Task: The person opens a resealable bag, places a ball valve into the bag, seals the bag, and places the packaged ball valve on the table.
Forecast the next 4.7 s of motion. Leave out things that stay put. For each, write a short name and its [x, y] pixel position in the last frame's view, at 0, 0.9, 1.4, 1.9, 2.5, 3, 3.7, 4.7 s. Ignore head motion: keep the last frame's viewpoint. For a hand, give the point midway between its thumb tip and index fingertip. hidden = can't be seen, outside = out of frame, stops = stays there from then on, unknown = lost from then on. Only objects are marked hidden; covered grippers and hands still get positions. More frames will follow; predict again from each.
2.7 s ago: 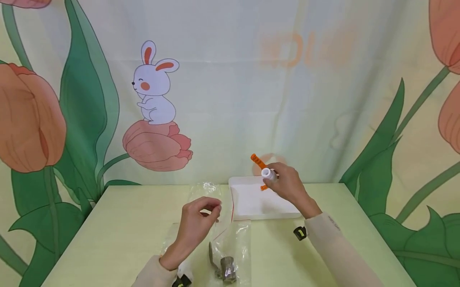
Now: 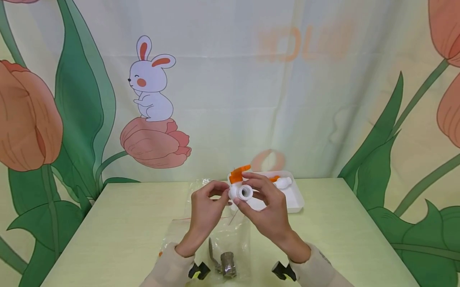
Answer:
white ball valve with orange handle: [240, 189] [241, 194] [239, 196] [237, 196] [238, 199] [235, 204] [230, 207] [232, 207]
clear resealable bag with red strip: [216, 209] [214, 209] [211, 208] [204, 206] [203, 207] [201, 207] [200, 209] [205, 209]
right hand: [234, 187] [234, 192] [232, 193] [229, 193] [229, 195] [226, 198] [226, 197] [233, 196]

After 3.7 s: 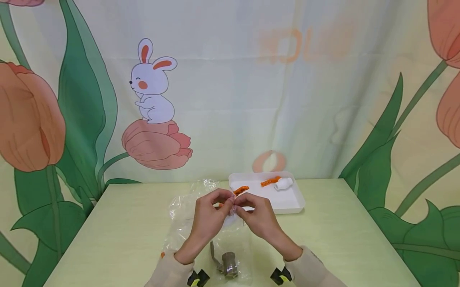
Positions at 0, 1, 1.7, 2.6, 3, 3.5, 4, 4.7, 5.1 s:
white ball valve with orange handle: [232, 209] [234, 210] [233, 208] [228, 207] [226, 211] [232, 209] [242, 225] [253, 228] [253, 227]
clear resealable bag with red strip: [203, 211] [207, 212] [207, 214] [205, 214] [206, 214] [221, 213] [233, 213] [240, 214] [242, 213]
left hand: [229, 191] [227, 188] [224, 186] [225, 187] [227, 189] [222, 186] [222, 187] [218, 186] [230, 185]
right hand: [228, 199] [235, 198] [239, 208] [233, 210] [232, 210] [235, 202] [243, 194] [251, 188] [252, 187]

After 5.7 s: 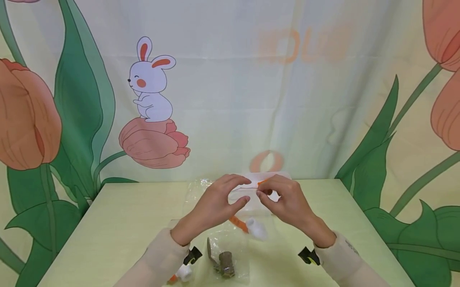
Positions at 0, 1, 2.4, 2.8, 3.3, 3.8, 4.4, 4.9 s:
left hand: [242, 185] [243, 192] [240, 194] stops

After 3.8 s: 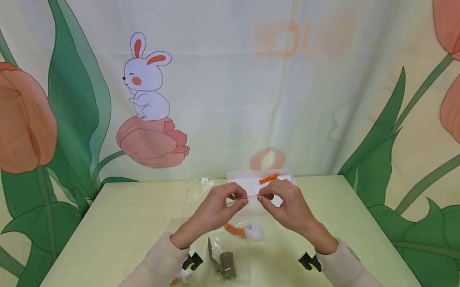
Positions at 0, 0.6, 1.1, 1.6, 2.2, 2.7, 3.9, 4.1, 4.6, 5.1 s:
white ball valve with orange handle: [250, 231] [255, 233] [253, 234] [252, 231] [255, 233] [256, 235] stops
left hand: [240, 195] [241, 195] [239, 196] [234, 196] [232, 199] [230, 200] [228, 202] stops

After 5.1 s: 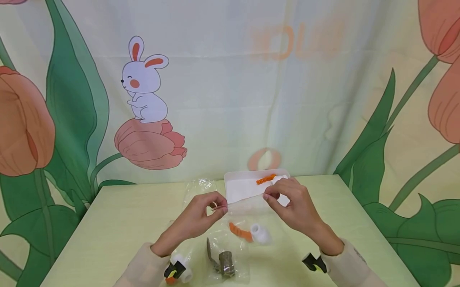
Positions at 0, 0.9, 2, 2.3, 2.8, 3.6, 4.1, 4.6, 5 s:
white ball valve with orange handle: [257, 234] [261, 233] [257, 233] [257, 236] [267, 243] [276, 259] [275, 263] [275, 259] [273, 255]
clear resealable bag with red strip: [249, 221] [253, 222] [255, 222] [259, 225] [273, 233] [283, 249] [281, 251] [278, 244] [276, 241]
left hand: [222, 202] [219, 204] [223, 202] [228, 203] [241, 212] [250, 229] [248, 228] [246, 215] [244, 210]
right hand: [256, 191] [259, 190] [272, 194] [278, 196] [289, 202] [298, 215] [293, 216] [287, 206] [283, 201]

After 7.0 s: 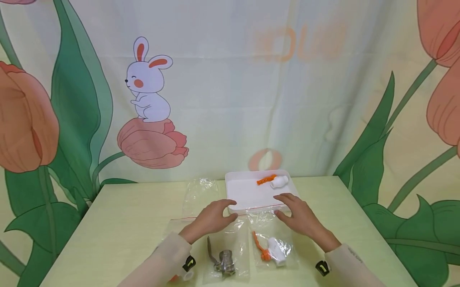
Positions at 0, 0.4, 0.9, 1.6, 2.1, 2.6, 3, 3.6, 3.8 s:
left hand: [231, 201] [224, 199] [211, 190] [206, 189] [204, 195] [202, 202] [202, 206] [200, 201] [201, 194]
right hand: [265, 198] [254, 200] [247, 198] [239, 199] [236, 203] [236, 205] unknown

